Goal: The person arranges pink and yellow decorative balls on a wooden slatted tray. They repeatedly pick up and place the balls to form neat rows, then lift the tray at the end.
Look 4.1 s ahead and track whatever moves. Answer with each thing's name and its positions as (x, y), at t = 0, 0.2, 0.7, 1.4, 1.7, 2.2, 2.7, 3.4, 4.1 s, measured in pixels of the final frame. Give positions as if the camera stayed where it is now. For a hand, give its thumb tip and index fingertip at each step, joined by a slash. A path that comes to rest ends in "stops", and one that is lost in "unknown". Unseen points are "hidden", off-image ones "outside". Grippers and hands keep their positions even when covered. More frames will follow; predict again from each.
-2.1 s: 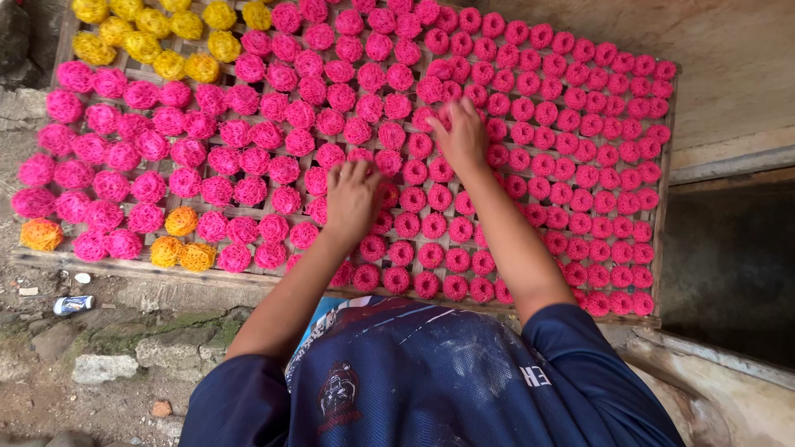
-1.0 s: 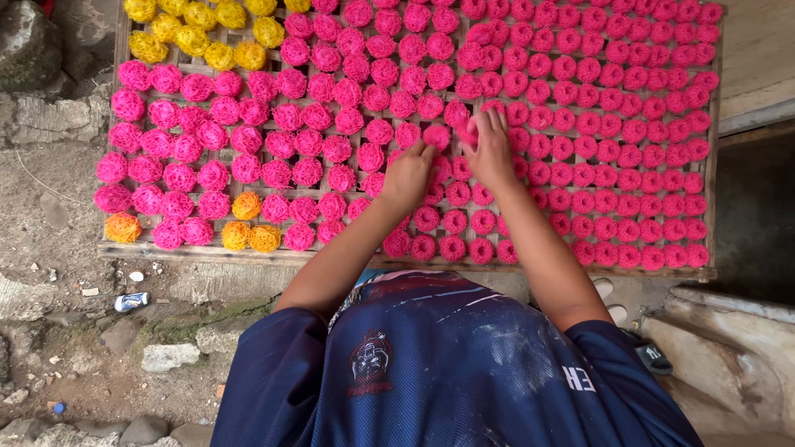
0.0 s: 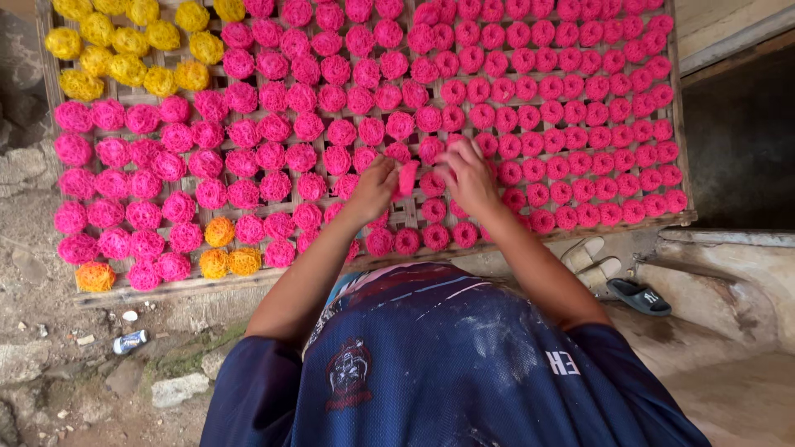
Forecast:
pink round noodle cracker: (406, 179) (414, 184) (411, 195) (384, 203) (375, 210) hidden hidden hidden hidden
pink round noodle cracker: (432, 183) (435, 181) (434, 214) (460, 158) (412, 164) (417, 167) stops
pink round noodle cracker: (406, 241) (406, 241) (406, 241) (406, 241) (406, 241) (406, 241) (406, 241) (420, 228) hidden
left hand: (401, 167)/(402, 158) (407, 163)/(416, 170) (428, 215)/(417, 193) (394, 206)/(399, 197) (419, 213)/(415, 197) (400, 207)/(404, 195) (410, 224)/(400, 194) (404, 231)/(400, 224) (428, 225)/(433, 194)
right hand: (434, 171)/(440, 157) (430, 188)/(442, 169) (443, 203)/(421, 183) (455, 158)/(450, 145) (416, 162)/(409, 150) (423, 163)/(423, 151) (432, 212)/(435, 195) (440, 240)/(447, 230) (454, 227)/(455, 204)

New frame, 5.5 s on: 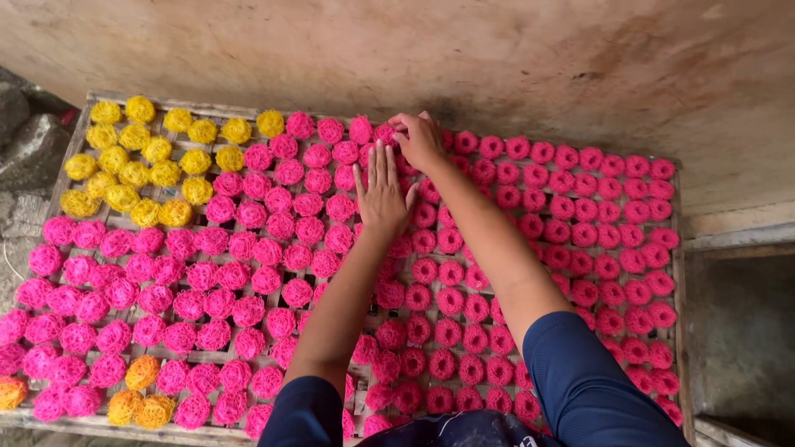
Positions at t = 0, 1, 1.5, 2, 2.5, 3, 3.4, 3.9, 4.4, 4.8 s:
pink round noodle cracker: hidden (441, 141) (445, 142) (462, 139) stops
left hand: (418, 185)/(387, 147) (406, 157)/(397, 147) (409, 157)/(408, 148) (437, 168)/(434, 164) (435, 165)/(418, 151) (435, 158)/(441, 146) (431, 159)/(436, 156) (435, 198)/(432, 184) (428, 192)/(419, 175) (435, 175)/(440, 144)
right hand: (394, 134)/(391, 123) (441, 139)/(446, 127) (458, 142)/(452, 134) (471, 152)/(471, 138) (462, 162)/(471, 158) (467, 171)/(462, 164) (458, 191)/(470, 182) (463, 199)/(465, 189) (454, 214)/(464, 207) (462, 217)/(471, 204)

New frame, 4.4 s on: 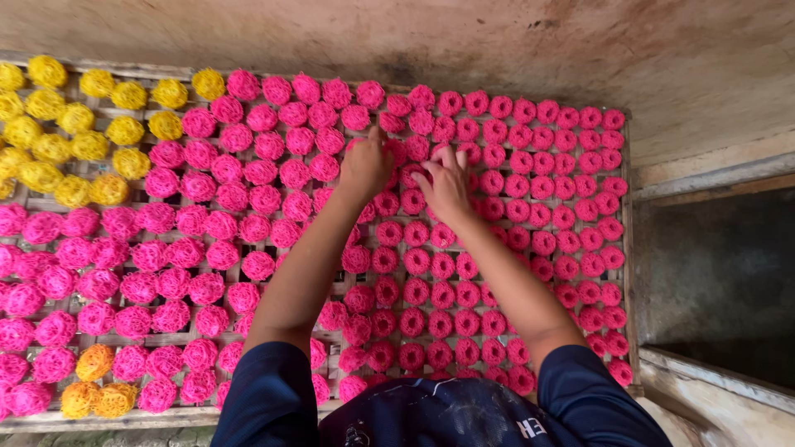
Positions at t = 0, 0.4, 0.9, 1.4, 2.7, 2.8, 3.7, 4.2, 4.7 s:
left hand: (387, 153)/(378, 135) (393, 134)/(396, 100) (406, 137)/(405, 94) (386, 176)/(383, 171) (392, 202)/(386, 189) (395, 208)/(385, 192) (420, 199)/(410, 154) (425, 204)/(407, 158) (411, 216)/(397, 172)
right hand: (415, 174)/(425, 166) (423, 177)/(431, 162) (424, 182)/(427, 169) (407, 200)/(424, 186) (437, 194)/(449, 176) (435, 186)/(449, 163) (424, 222)/(439, 178) (442, 215)/(457, 195) (434, 218)/(451, 210)

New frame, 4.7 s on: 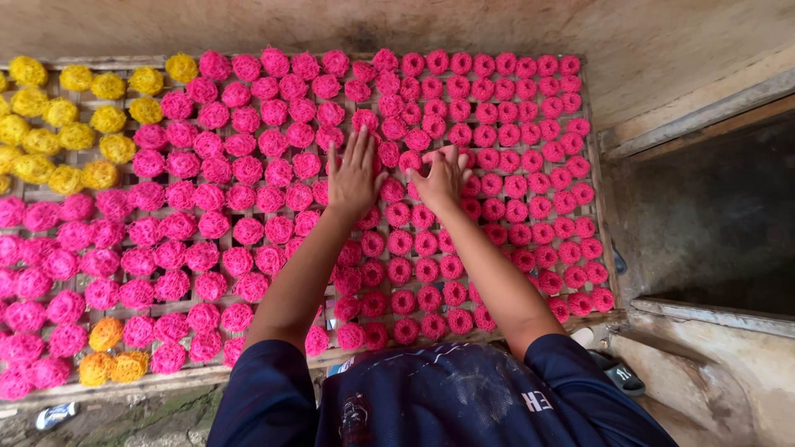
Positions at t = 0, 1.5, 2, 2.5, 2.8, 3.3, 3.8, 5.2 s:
left hand: (389, 169)/(370, 128) (371, 190)/(361, 177) (355, 193)/(358, 187) (370, 220)/(359, 200) (367, 226)/(363, 208) (358, 237)/(360, 228) (367, 253)/(368, 232) (383, 299)/(377, 286)
right hand: (411, 171)/(427, 162) (412, 203)/(417, 193) (393, 229)/(402, 212) (421, 217)/(429, 206) (421, 223)/(433, 211) (404, 248)/(411, 232) (402, 252)/(408, 239) (431, 242)/(440, 230)

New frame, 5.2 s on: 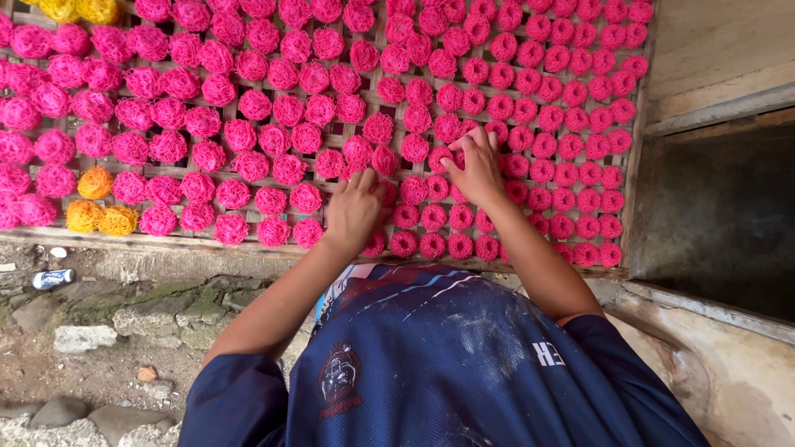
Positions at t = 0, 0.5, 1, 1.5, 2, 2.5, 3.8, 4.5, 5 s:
pink round noodle cracker: (405, 216) (405, 216) (405, 216) (405, 216) (405, 216) (373, 217) (373, 210) stops
pink round noodle cracker: (432, 217) (432, 217) (432, 217) (432, 217) (432, 217) (432, 217) (403, 225) (407, 214) (407, 214)
pink round noodle cracker: (404, 243) (404, 243) (404, 243) (404, 243) (404, 243) (404, 243) (375, 241) hidden hidden
pink round noodle cracker: (432, 246) (432, 246) (432, 246) (432, 246) (432, 246) (432, 246) (432, 246) (403, 244) (401, 254)
pink round noodle cracker: (460, 246) (460, 246) (460, 246) (460, 246) (460, 246) (460, 246) (460, 246) (428, 246) (434, 244)
left hand: (384, 207)/(380, 192) (382, 189)/(378, 179) (400, 194)/(385, 143) (403, 186)/(385, 127) (380, 224)/(370, 202) (378, 221)/(363, 208) (373, 246)/(366, 229) (398, 261)/(400, 242) (402, 255)/(399, 237)
right hand: (444, 161)/(456, 149) (437, 168)/(442, 155) (440, 165)/(441, 156) (431, 186)/(441, 174) (436, 190)/(442, 167) (410, 231)/(409, 217) (413, 241)/(415, 215) (422, 250)/(434, 234) (440, 252)/(442, 237)

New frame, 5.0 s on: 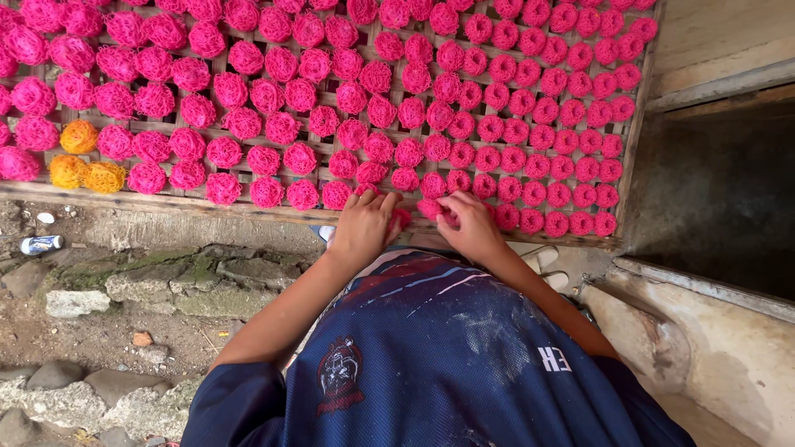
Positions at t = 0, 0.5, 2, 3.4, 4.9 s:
left hand: (399, 220)/(395, 202) (411, 201)/(413, 163) outside outside outside
right hand: (436, 218)/(439, 203) (434, 210)/(433, 196) (610, 162)/(605, 157) outside outside

